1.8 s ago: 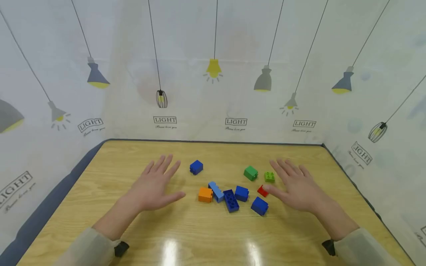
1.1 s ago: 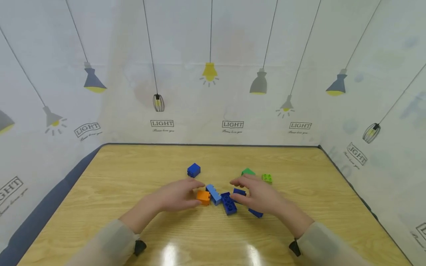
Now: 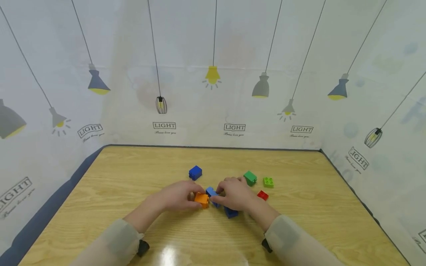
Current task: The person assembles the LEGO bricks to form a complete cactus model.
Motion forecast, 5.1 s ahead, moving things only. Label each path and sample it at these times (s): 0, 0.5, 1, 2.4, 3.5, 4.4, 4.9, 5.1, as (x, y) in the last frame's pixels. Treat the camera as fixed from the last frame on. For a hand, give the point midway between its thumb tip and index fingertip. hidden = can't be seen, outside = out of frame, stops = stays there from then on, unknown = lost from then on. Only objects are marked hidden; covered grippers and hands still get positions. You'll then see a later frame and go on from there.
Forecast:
orange square brick: (202, 200) (201, 200) (202, 197) (216, 195) (219, 200) stops
light blue long brick: (213, 196) (215, 187) (231, 182) (235, 186) (228, 189) stops
left hand: (204, 197) (204, 198) (205, 196) (218, 190) stops
right hand: (215, 194) (217, 186) (232, 181) (236, 185) (229, 187) stops

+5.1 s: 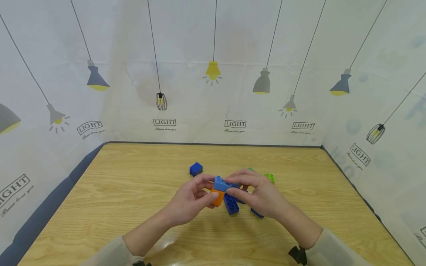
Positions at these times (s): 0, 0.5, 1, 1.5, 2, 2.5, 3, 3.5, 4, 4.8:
orange square brick: (218, 197) (218, 197) (217, 197) (216, 200) (217, 200) (215, 205) (215, 214) stops
light blue long brick: (226, 185) (226, 184) (224, 185) (222, 187) (223, 186) (221, 192) (221, 203) stops
left hand: (220, 184) (219, 182) (221, 189) (220, 193) (220, 191) (217, 193) (214, 203) stops
right hand: (226, 185) (228, 184) (229, 182) (227, 184) (228, 184) (227, 189) (225, 200) stops

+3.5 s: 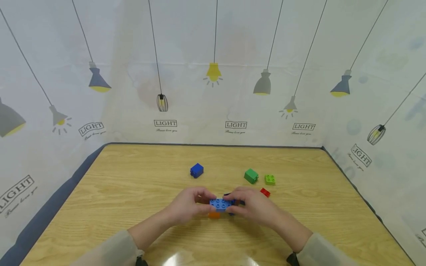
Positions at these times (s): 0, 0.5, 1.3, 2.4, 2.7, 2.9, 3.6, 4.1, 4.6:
right hand: (225, 201) (224, 201) (224, 201) (253, 180) (263, 176) (266, 176) (268, 178) (267, 177) (260, 174)

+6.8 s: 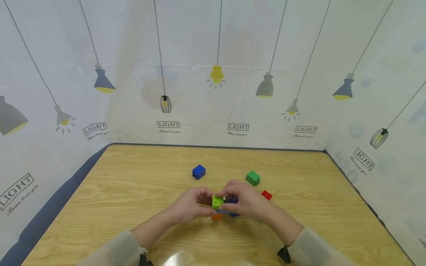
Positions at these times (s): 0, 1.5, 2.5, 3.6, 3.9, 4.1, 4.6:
dark blue long brick: (234, 206) (234, 206) (234, 206) (235, 202) (237, 197) (238, 192) (238, 183)
right hand: (218, 199) (217, 199) (233, 184) (232, 197) (235, 192) (235, 186) (236, 179)

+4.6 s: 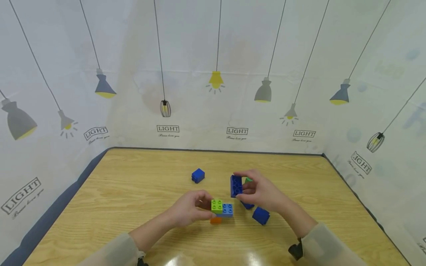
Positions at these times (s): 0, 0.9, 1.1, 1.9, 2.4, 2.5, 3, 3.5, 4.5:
dark blue long brick: (236, 186) (235, 185) (235, 186) (234, 185) (228, 186) (228, 185) (221, 193) (214, 201) (212, 202)
right hand: (235, 182) (231, 182) (231, 181) (229, 180) (227, 183) (227, 182) (223, 189) (218, 198) (215, 200)

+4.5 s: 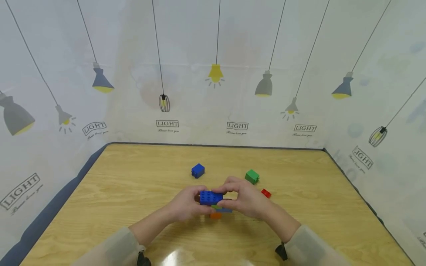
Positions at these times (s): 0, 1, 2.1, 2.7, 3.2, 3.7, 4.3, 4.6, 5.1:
small red brick: (266, 193) (266, 193) (266, 193) (266, 193) (266, 193) (263, 195) (266, 191) (259, 185) (237, 200)
left hand: (214, 203) (214, 203) (220, 193) stops
right hand: (215, 196) (216, 195) (236, 188) (244, 186) (258, 186) (262, 192) (263, 191) (255, 184) (235, 196)

